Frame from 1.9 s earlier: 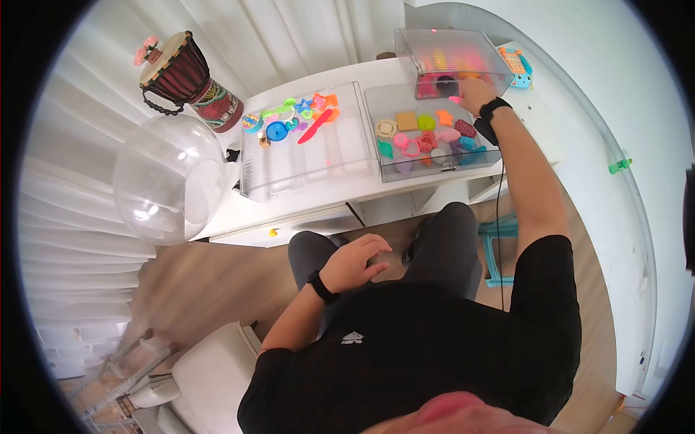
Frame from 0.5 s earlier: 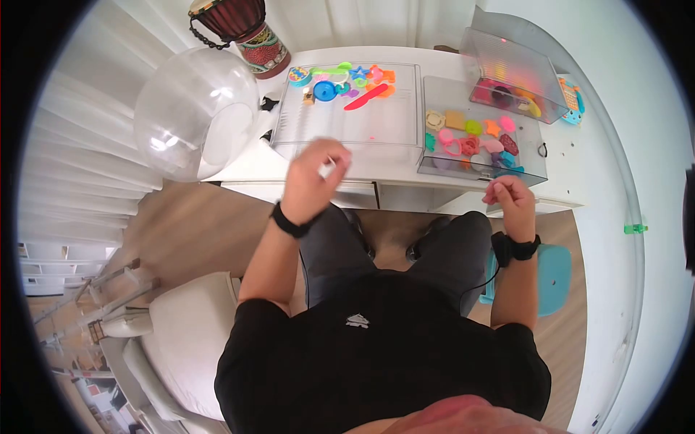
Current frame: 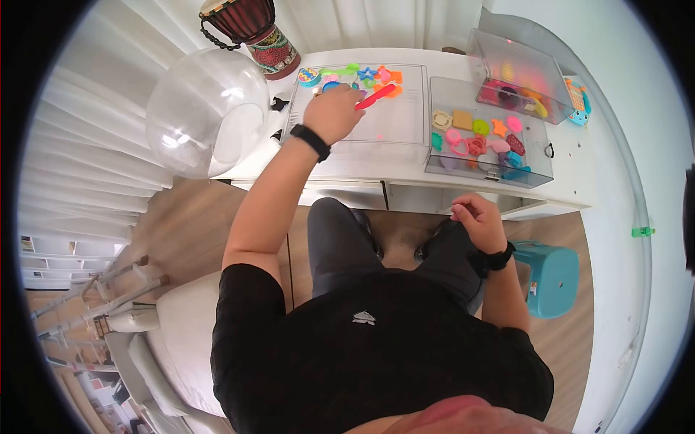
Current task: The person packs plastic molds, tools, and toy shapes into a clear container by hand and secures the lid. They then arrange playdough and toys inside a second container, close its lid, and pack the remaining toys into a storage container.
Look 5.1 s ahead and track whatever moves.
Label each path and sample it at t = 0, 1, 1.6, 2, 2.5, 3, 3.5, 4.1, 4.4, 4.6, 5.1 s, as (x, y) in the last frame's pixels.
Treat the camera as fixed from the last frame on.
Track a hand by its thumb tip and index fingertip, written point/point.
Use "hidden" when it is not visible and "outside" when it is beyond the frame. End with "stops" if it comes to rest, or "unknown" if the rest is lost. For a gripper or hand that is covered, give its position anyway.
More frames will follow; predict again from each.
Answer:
red plastic knife: (376, 97) (431, 164) (477, 145) (462, 98) (452, 100) (449, 112) stops
left hand: (361, 111)/(358, 100) (413, 163)/(413, 159) (405, 211)/(406, 192) (401, 247)/(403, 234) (386, 251)/(388, 238) (391, 253)/(394, 240) (395, 255)/(397, 242) (392, 256)/(394, 243) (392, 255)/(394, 244) (389, 238)/(390, 232) (348, 146)/(348, 143)
right hand: (457, 207)/(455, 204) (457, 203)/(454, 194) (497, 155)/(493, 148) (475, 94)/(471, 93) (463, 98)/(458, 97) (476, 103)/(470, 96) (463, 122)/(463, 121) (466, 124)/(463, 116) (469, 120)/(465, 115) (466, 113)/(467, 106) (456, 169)/(449, 171)

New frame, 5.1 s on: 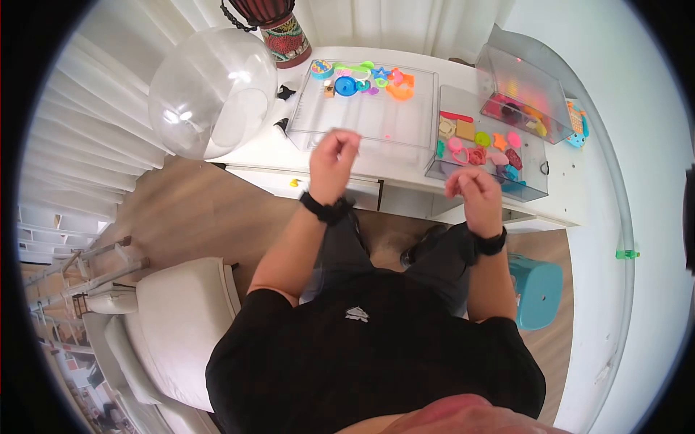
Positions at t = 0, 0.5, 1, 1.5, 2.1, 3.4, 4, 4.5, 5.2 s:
translucent blue round mold: (345, 86) (345, 86) (349, 88) (389, 148) (407, 226) (408, 229) (446, 211) (492, 123) (481, 123)
left hand: (357, 142)/(357, 139) (347, 91)/(341, 71) (346, 97)/(347, 75) (394, 169)/(393, 129) (407, 240)/(413, 212) (405, 245)/(408, 217) (365, 203)/(370, 205) (379, 217)/(382, 219) (376, 218)/(378, 220)
right hand: (461, 175)/(454, 177) (447, 225)/(441, 224) (430, 233)/(428, 227) (430, 229)/(426, 223) (412, 233)/(406, 217) (412, 238)/(412, 219) (447, 222)/(452, 199) (488, 119)/(494, 120) (484, 124)/(488, 118)

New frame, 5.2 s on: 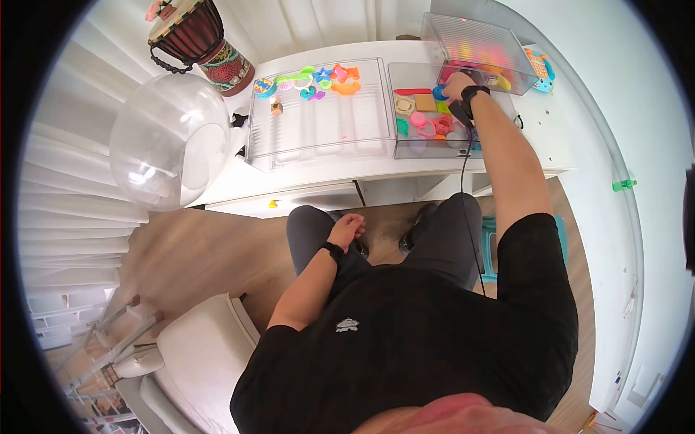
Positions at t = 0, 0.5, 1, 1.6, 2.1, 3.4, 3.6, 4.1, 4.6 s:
small brown toy figure: (276, 109) (276, 109) (276, 109) (273, 107) (275, 110) (482, 114) (472, 88) (458, 92) (457, 93)
left hand: (360, 216)/(363, 218) (361, 215)/(363, 217) (312, 164)/(318, 165) (283, 109)/(270, 103) (280, 107)/(271, 104) (405, 232)/(407, 219) (400, 242)/(400, 232) (381, 239)/(381, 232) (382, 240)/(382, 232)
right hand: (444, 94)/(447, 87) (463, 97)/(464, 97) (461, 188)/(455, 187) (450, 202)/(447, 201) (449, 201)/(445, 201) (480, 117)/(477, 110) (471, 89)/(472, 87) (460, 89)/(467, 92) (459, 91)/(465, 92)

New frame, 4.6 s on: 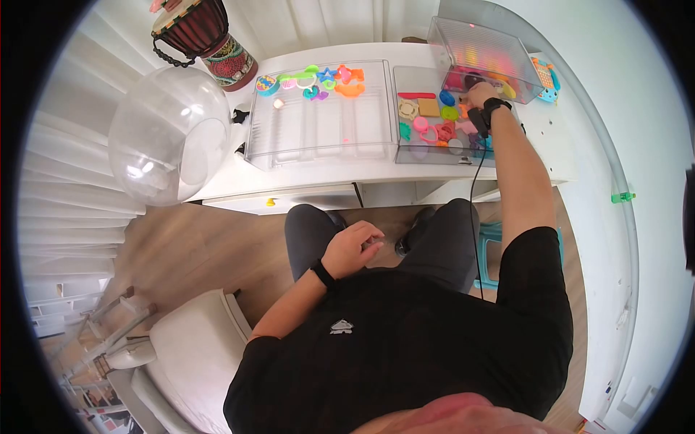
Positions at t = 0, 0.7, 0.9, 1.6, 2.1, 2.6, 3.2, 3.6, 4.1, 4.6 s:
small white toy piece: (278, 103) (278, 103) (278, 103) (350, 147) (417, 193) (452, 181) (461, 140) (465, 119) (468, 99) (468, 99)
left hand: (379, 245)/(380, 237) (318, 188)/(318, 183) (288, 132)/(277, 119) (283, 99)/(280, 98) (407, 198)/(417, 183) (413, 224)/(417, 207) (388, 249)/(389, 239) (378, 247)/(378, 239) (361, 235)/(361, 230) (319, 147)/(315, 135)
right hand: (463, 96)/(470, 98) (493, 104)/(483, 101) (495, 149)/(487, 147) (446, 204)/(441, 202) (430, 205)/(423, 200) (450, 179)/(446, 174) (477, 95)/(479, 97) (471, 97)/(473, 100) (475, 88)/(473, 91) (468, 147)/(460, 145)

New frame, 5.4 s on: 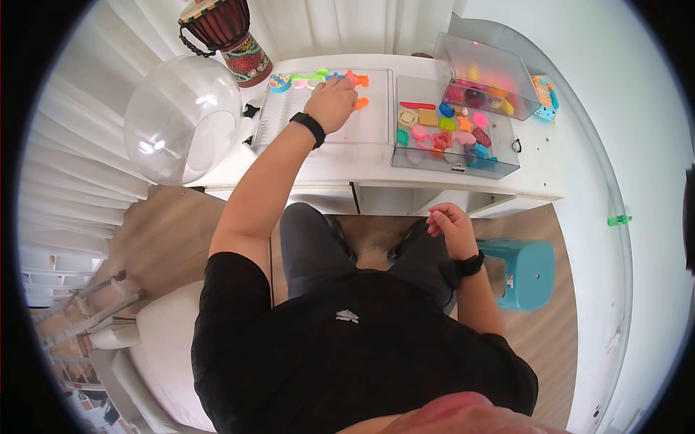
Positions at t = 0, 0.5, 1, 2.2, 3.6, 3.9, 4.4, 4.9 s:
orange curved plastic mold: (357, 103) (408, 178) (406, 216) (495, 123) hidden (475, 125) stops
left hand: (349, 105)/(351, 101) (394, 185)/(396, 178) (393, 229)/(400, 219) (310, 207)/(312, 208) (329, 191)/(333, 190) (284, 105)/(282, 102) (284, 81)/(280, 69) (280, 83)/(272, 69)
right hand: (436, 212)/(430, 210) (421, 213)/(416, 201) (405, 222)/(404, 208) (503, 130)/(498, 122) (447, 122)/(446, 121) (412, 135)/(411, 132) (413, 169)/(407, 166) (415, 181)/(411, 177)

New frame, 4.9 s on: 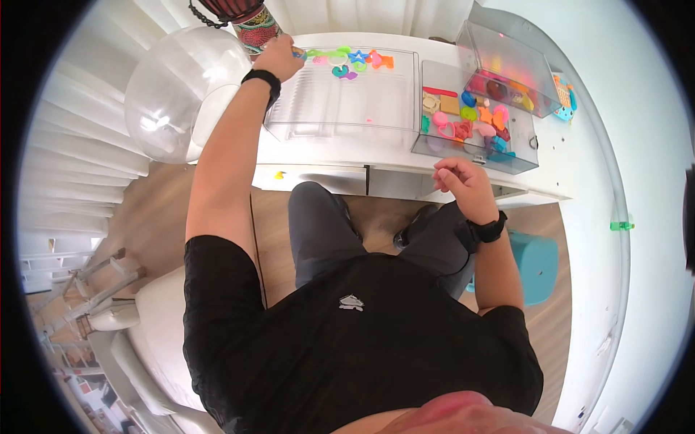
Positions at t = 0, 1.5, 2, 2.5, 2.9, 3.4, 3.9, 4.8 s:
round blue toy with colorful pattern: (296, 55) (461, 106) (433, 127) (429, 135) stops
left hand: (299, 58)/(290, 43) (396, 177)/(400, 163) (368, 140)/(368, 131) (368, 121)/(365, 117) (365, 119)/(363, 114) (351, 94)/(349, 92) (328, 59)/(321, 59) (323, 62)/(320, 52)
right hand: (441, 172)/(436, 167) (464, 105)/(466, 99) (436, 125)/(435, 121) (435, 121)/(437, 120) (439, 116)/(442, 120) (455, 109)/(452, 113) (467, 104)/(463, 106) (467, 106)/(465, 109)

